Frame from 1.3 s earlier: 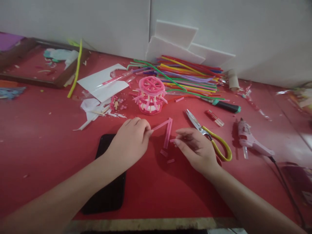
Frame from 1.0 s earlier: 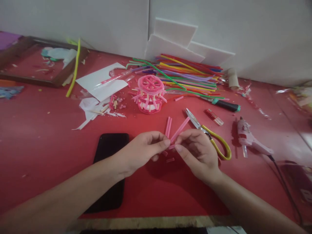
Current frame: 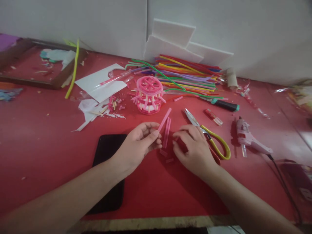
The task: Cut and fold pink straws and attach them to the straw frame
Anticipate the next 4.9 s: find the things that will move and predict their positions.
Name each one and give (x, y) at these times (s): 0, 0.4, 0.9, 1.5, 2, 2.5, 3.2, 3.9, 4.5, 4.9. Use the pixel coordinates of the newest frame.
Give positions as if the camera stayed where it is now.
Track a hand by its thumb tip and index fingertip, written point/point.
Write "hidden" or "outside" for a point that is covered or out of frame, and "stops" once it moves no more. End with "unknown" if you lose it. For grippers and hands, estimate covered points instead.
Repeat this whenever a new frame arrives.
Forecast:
bunch of pink straws: (167, 133) (171, 132) (176, 131) (184, 129) (187, 136) (184, 140) (185, 145) (189, 136) (195, 143) (193, 141)
single pink straw: (164, 122) (159, 118) (173, 132) (173, 132) hidden hidden hidden hidden hidden hidden
left hand: (158, 132)/(157, 129) (159, 132)/(155, 128) (169, 145)/(167, 147) (173, 147)/(169, 151) (176, 152)/(174, 153) (178, 164)/(170, 155) (180, 177)/(170, 163) (175, 153)/(170, 145) (165, 148)/(171, 150) (172, 150)/(172, 159)
right hand: (177, 142)/(173, 139) (169, 142)/(166, 146) (178, 143)/(172, 147) (179, 142)/(179, 141) (173, 147)/(170, 144) (180, 147)/(178, 147) (180, 154)/(178, 155) (180, 141)/(178, 144) (174, 147)/(174, 147) (171, 149)/(169, 151)

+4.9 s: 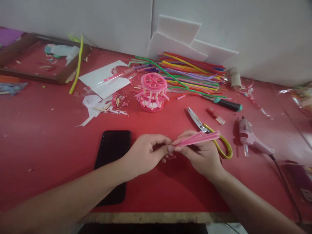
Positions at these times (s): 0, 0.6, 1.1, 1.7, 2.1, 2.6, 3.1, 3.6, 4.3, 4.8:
bunch of pink straws: (196, 138) (197, 134) (184, 136) (190, 138) (197, 131) (197, 135) (204, 128) (212, 124) (213, 125) (207, 127)
left hand: (175, 147)/(174, 155) (172, 137)/(166, 133) (166, 129)/(163, 130) (165, 137)/(168, 133) (179, 145)/(175, 138) (180, 149)/(178, 151) (168, 135)/(168, 133) (164, 153)/(172, 135) (129, 134)/(132, 111) (158, 131)/(163, 128)
right hand: (174, 146)/(172, 147) (179, 136)/(178, 138) (176, 136)/(172, 141) (178, 135)/(174, 139) (182, 139)/(182, 136) (178, 143)/(179, 143) (185, 135)/(186, 134) (195, 129)/(193, 128) (196, 128)/(194, 128) (187, 135)/(187, 134)

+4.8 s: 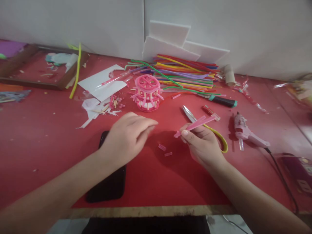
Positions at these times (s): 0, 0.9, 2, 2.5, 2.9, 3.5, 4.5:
bunch of pink straws: (199, 124) (178, 129) (164, 126) (166, 124) (161, 120) (161, 124) (157, 123)
left hand: (153, 129)/(158, 127) (176, 152)/(173, 160) (174, 140)/(165, 145) (173, 139)/(165, 144) (170, 136)/(167, 142) (172, 140)/(171, 137) (169, 137)/(166, 142)
right hand: (180, 132)/(181, 130) (173, 142)/(171, 145) (170, 147)/(168, 145) (170, 146)/(168, 147) (166, 145)/(166, 148) (168, 142)/(169, 149) (168, 145)/(166, 147)

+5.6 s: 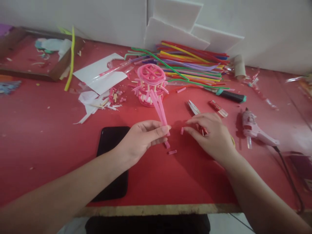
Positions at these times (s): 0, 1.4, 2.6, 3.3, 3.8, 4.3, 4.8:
bunch of pink straws: (160, 113) (176, 124) (172, 123) (174, 121) (174, 120) (172, 119) (170, 120)
short pink straw piece: (182, 131) (176, 143) (175, 145) hidden hidden hidden hidden
left hand: (170, 127)/(166, 130) (181, 144)/(176, 147) (178, 141)/(173, 145) (181, 145)/(176, 148) (176, 139)/(175, 148) (175, 140)/(175, 146) (178, 140)/(178, 143)
right hand: (186, 126)/(187, 125) (178, 139)/(177, 141) (172, 151)/(174, 139) (174, 146)/(175, 141) (174, 143)/(173, 141) (174, 143)/(170, 141) (176, 143)/(172, 137)

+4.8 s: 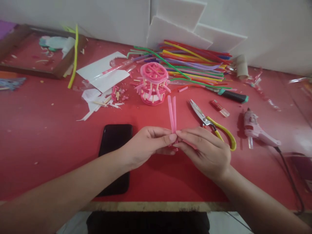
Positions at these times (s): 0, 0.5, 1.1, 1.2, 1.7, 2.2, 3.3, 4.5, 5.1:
bunch of pink straws: (173, 118) (174, 117) (174, 115) (173, 114) (168, 120) (172, 119) (169, 112) (170, 118) (151, 110)
scissors with yellow and red handles: (209, 123) (209, 123) (209, 123) (209, 123) (209, 123) (209, 123) (208, 124) (219, 148) (203, 132)
left hand: (180, 138)/(180, 141) (180, 139)/(181, 143) (183, 138)/(183, 145) (181, 137)/(182, 146) (180, 140)/(183, 142) (183, 142)/(181, 135) (174, 131)/(169, 132) (172, 135)/(160, 132) (168, 127)/(163, 127)
right hand: (177, 141)/(174, 135) (178, 140)/(176, 137) (175, 143)/(174, 145) (175, 141)/(176, 145) (178, 140)/(180, 147) (181, 139)/(181, 149) (209, 131)/(210, 131) (221, 161)/(238, 166) (185, 138)/(183, 137)

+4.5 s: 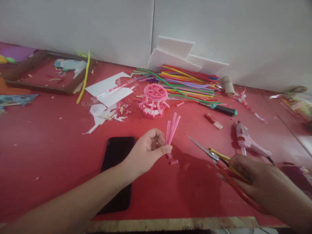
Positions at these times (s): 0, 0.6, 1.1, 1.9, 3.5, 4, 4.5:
bunch of pink straws: (171, 131) (155, 124) (163, 130) (166, 127) (171, 134) (174, 138) (176, 138)
scissors with yellow and red handles: (217, 159) (201, 144) (201, 144) (201, 144) (202, 146) (208, 152) (225, 170)
left hand: (174, 147)/(162, 144) (170, 140)/(165, 139) (177, 148)/(174, 145) (173, 145)/(174, 139) (175, 152)/(179, 145) (175, 154)/(181, 149) (176, 157)/(182, 151)
right hand: (221, 172)/(237, 177) (186, 149)/(184, 149) (174, 152)/(173, 157) (170, 151)/(172, 157) (210, 154)/(212, 151) (221, 166)/(220, 160) (225, 177)/(240, 175)

